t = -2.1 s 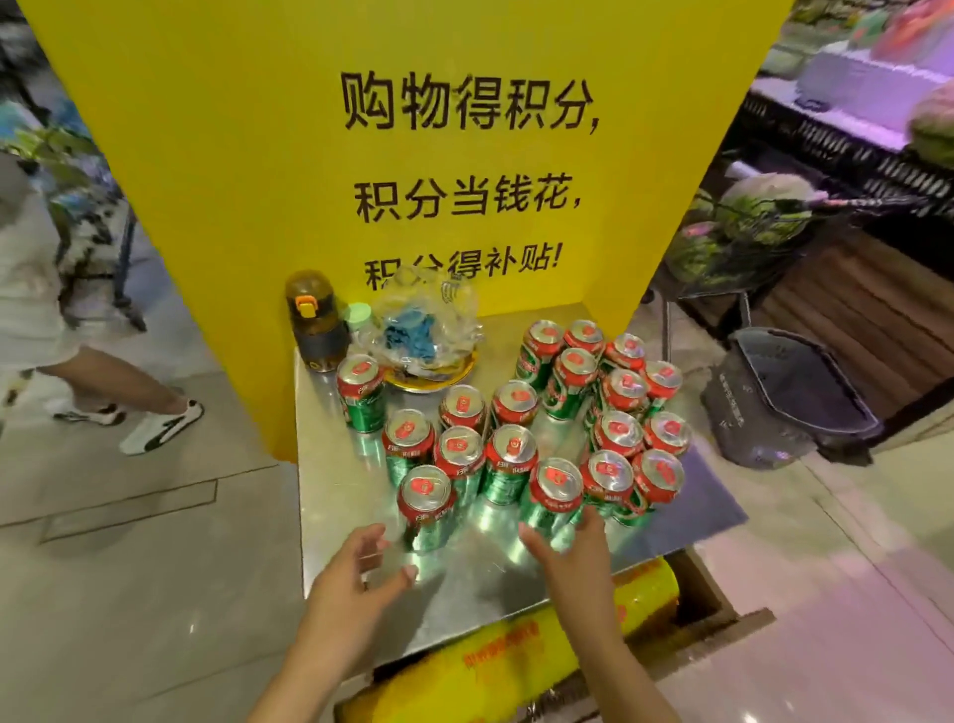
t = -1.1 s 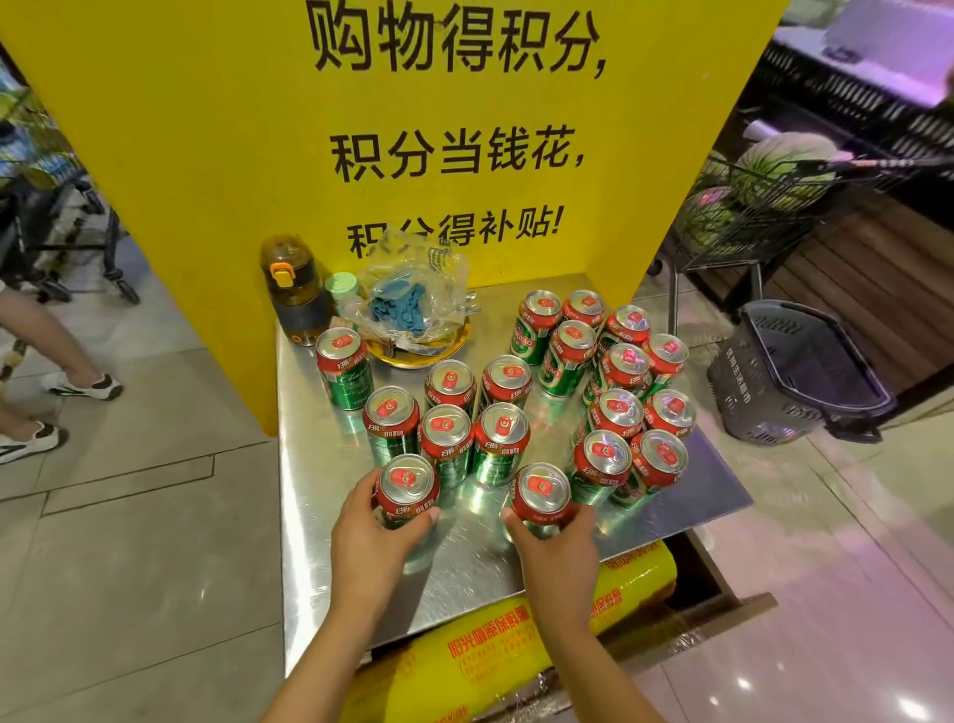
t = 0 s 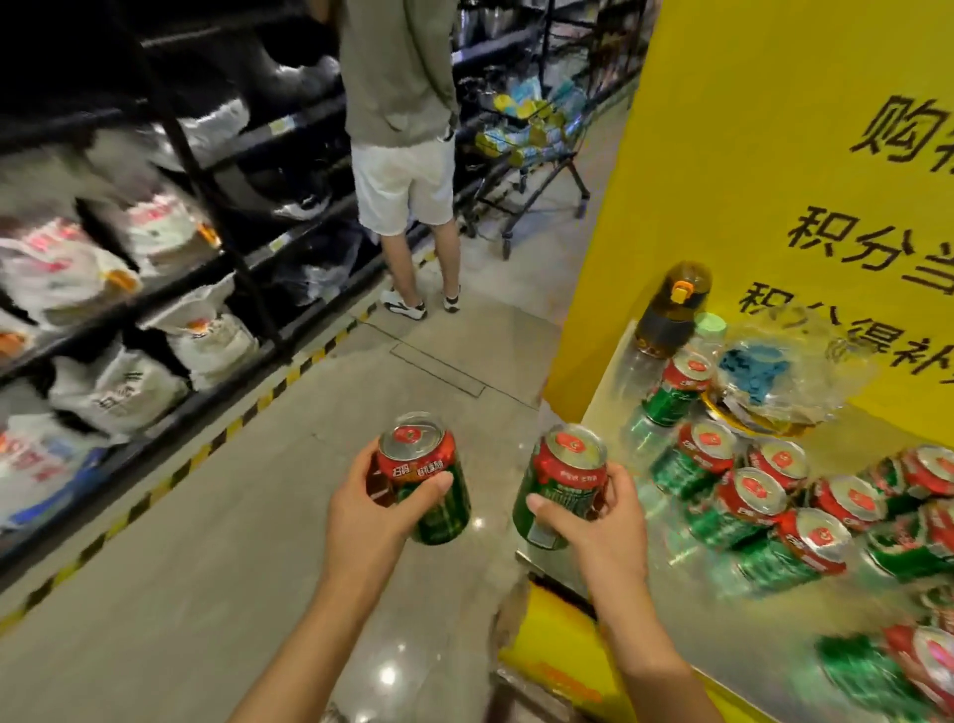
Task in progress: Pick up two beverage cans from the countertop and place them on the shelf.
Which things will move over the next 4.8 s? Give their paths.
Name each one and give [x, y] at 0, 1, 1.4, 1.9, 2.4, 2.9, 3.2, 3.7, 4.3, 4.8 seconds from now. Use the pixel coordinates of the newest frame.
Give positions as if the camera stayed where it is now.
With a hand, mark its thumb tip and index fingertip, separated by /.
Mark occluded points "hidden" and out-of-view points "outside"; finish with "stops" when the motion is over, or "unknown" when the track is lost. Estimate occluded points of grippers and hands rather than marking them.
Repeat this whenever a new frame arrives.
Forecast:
small green and red beer can: [423, 477] outside outside outside outside outside outside outside outside outside
small green and red beer can: [560, 486] outside outside outside outside outside outside outside outside outside
left hand: [449, 482]/[407, 429] outside outside outside outside outside outside outside outside outside
right hand: [523, 507]/[571, 466] outside outside outside outside outside outside outside outside outside

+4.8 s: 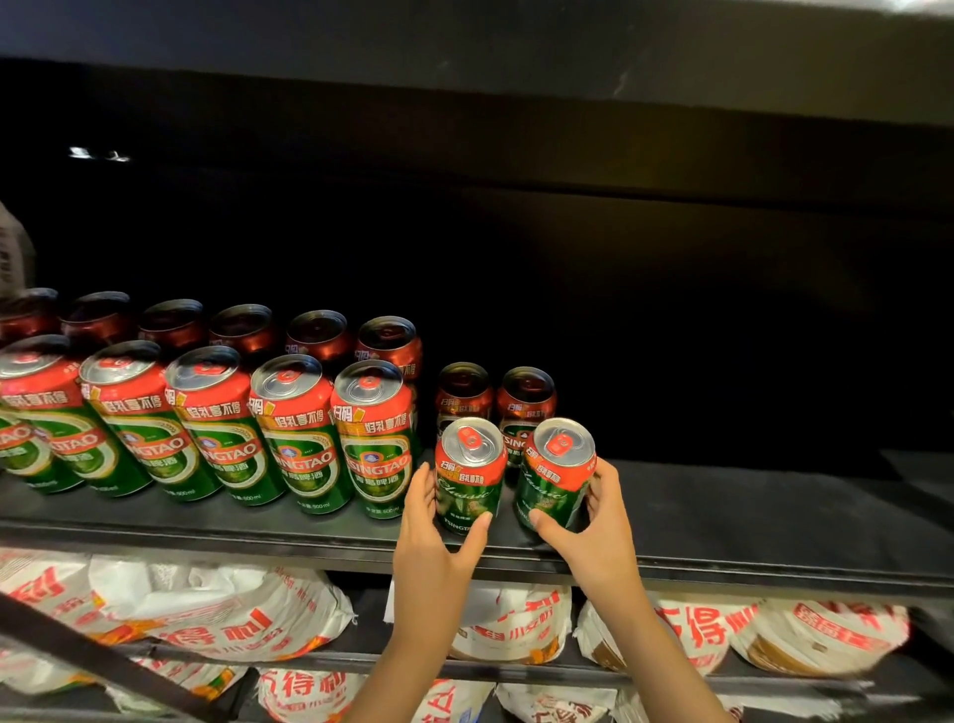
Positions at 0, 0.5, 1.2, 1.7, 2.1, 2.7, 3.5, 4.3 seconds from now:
left hand: [486, 517]/[429, 462] [494, 510]/[437, 461] [497, 510]/[440, 464] [497, 508]/[440, 462] [489, 512]/[436, 460] [494, 513]/[442, 457] [513, 507]/[454, 459] [508, 503]/[450, 453]

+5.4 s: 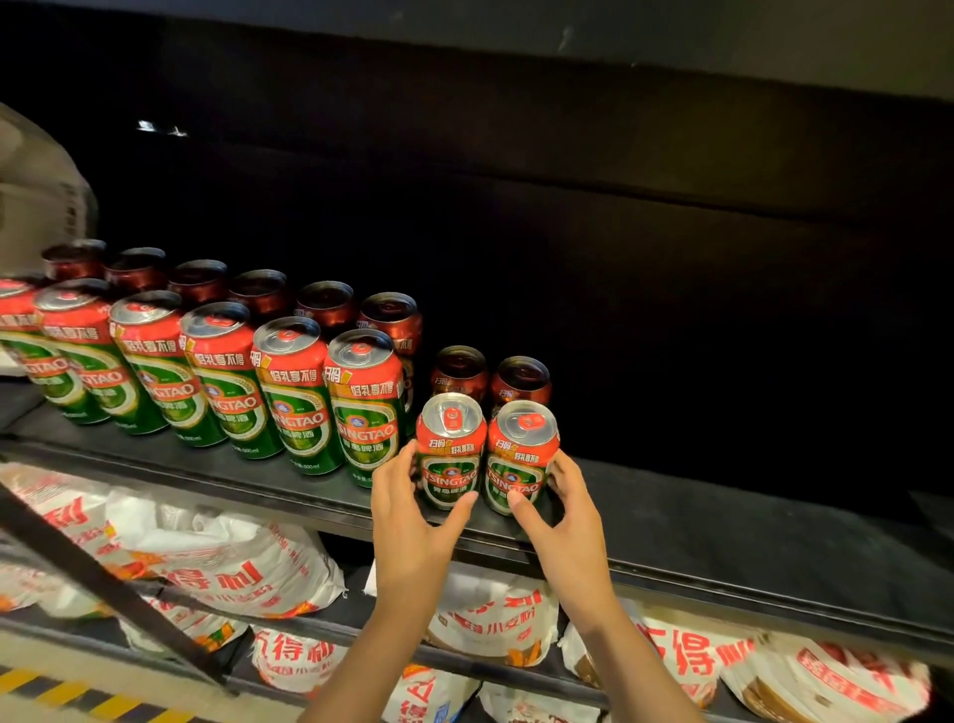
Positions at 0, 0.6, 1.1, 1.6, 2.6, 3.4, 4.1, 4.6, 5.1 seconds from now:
left hand: [472, 493]/[418, 438] [453, 489]/[410, 440] [454, 483]/[414, 446] [423, 550]/[426, 508] unknown
right hand: [508, 495]/[537, 441] [501, 494]/[534, 441] [499, 495]/[531, 443] [550, 600]/[587, 540] unknown

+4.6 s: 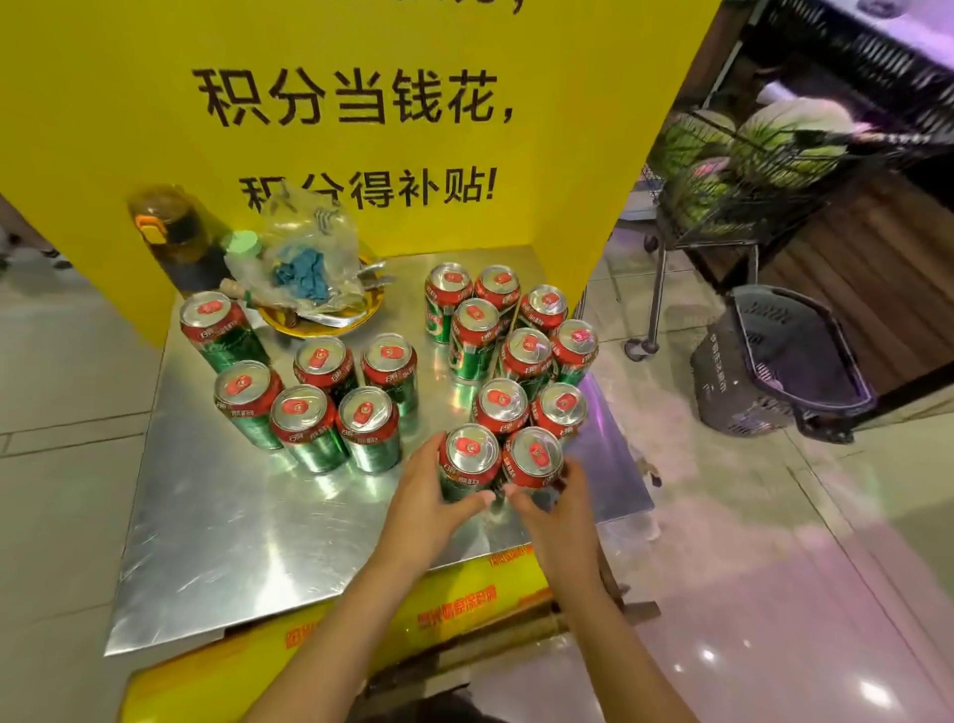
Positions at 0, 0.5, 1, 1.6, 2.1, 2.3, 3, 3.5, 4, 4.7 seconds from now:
small green and red beer can: [468, 464] [464, 465] [426, 495] outside hidden hidden hidden hidden hidden hidden
small green and red beer can: [531, 467] [531, 471] [522, 487] [109, 626] hidden hidden hidden hidden hidden hidden
left hand: [497, 494]/[465, 432] [496, 493]/[467, 439] [460, 520]/[420, 466] outside unknown
right hand: [502, 485]/[535, 450] [495, 488]/[533, 455] [486, 508]/[523, 468] [26, 682]/[77, 557] unknown

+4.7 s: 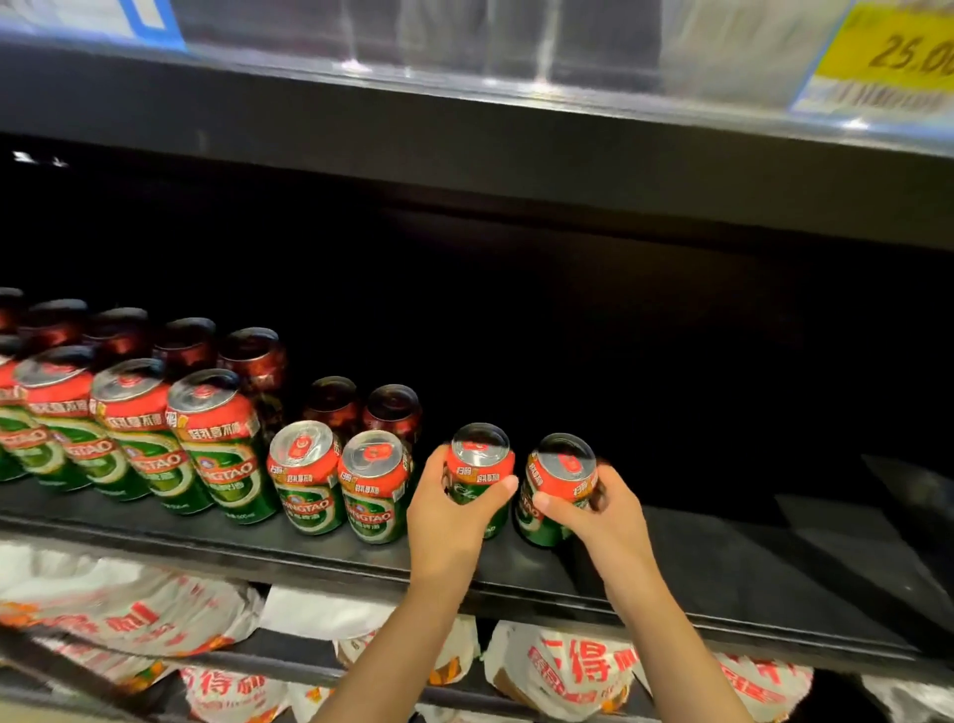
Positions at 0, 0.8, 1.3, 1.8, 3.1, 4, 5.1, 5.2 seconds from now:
small green and red beer can: [479, 476] [470, 445] [469, 454] [469, 455] [474, 459] [472, 458] [464, 454] [462, 450]
small green and red beer can: [556, 487] [534, 460] [533, 461] [531, 463] [537, 463] [538, 465] [526, 461] [524, 459]
left hand: [512, 485]/[471, 442] [502, 458]/[464, 444] [484, 491]/[434, 448] [472, 493]/[435, 447] [492, 491]/[449, 455] [495, 486]/[443, 453] [481, 488]/[425, 457] [479, 485]/[421, 456]
right hand: [532, 507]/[558, 468] [512, 480]/[542, 430] [498, 495]/[543, 453] [495, 496]/[534, 462] [510, 496]/[541, 463] [508, 496]/[542, 458] [502, 494]/[533, 457] [501, 495]/[532, 457]

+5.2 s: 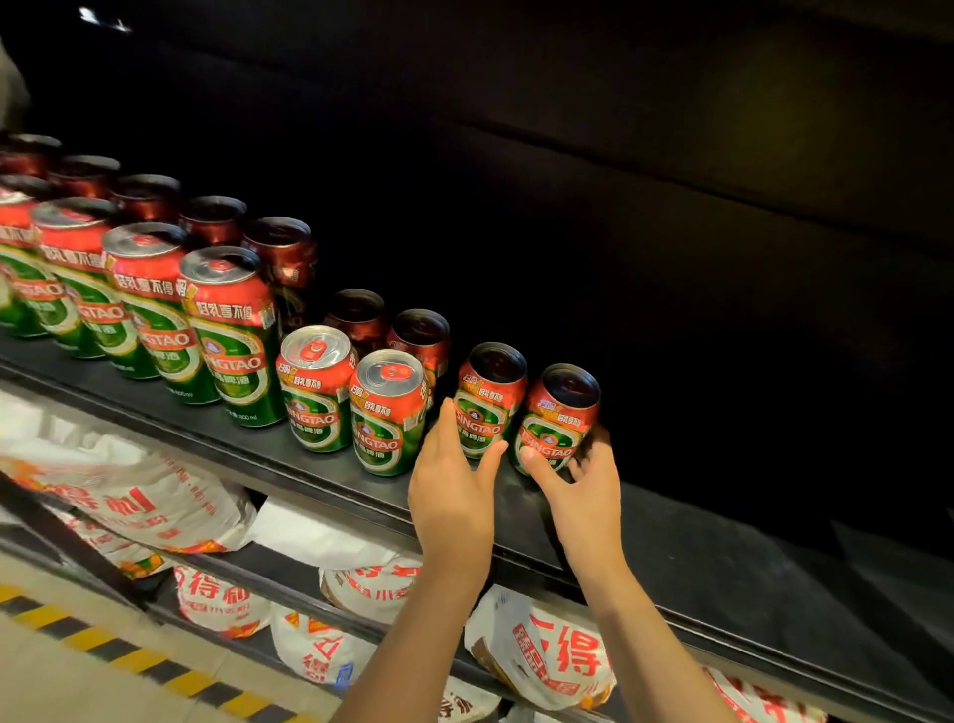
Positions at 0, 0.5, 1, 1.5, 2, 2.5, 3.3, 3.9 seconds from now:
left hand: [499, 437]/[442, 394] [495, 437]/[441, 396] [480, 436]/[437, 404] [479, 433]/[433, 398] [504, 492]/[470, 445] outside unknown
right hand: [521, 453]/[564, 419] [522, 459]/[554, 427] [516, 454]/[546, 427] [518, 452]/[544, 427] [593, 514]/[606, 472] outside unknown

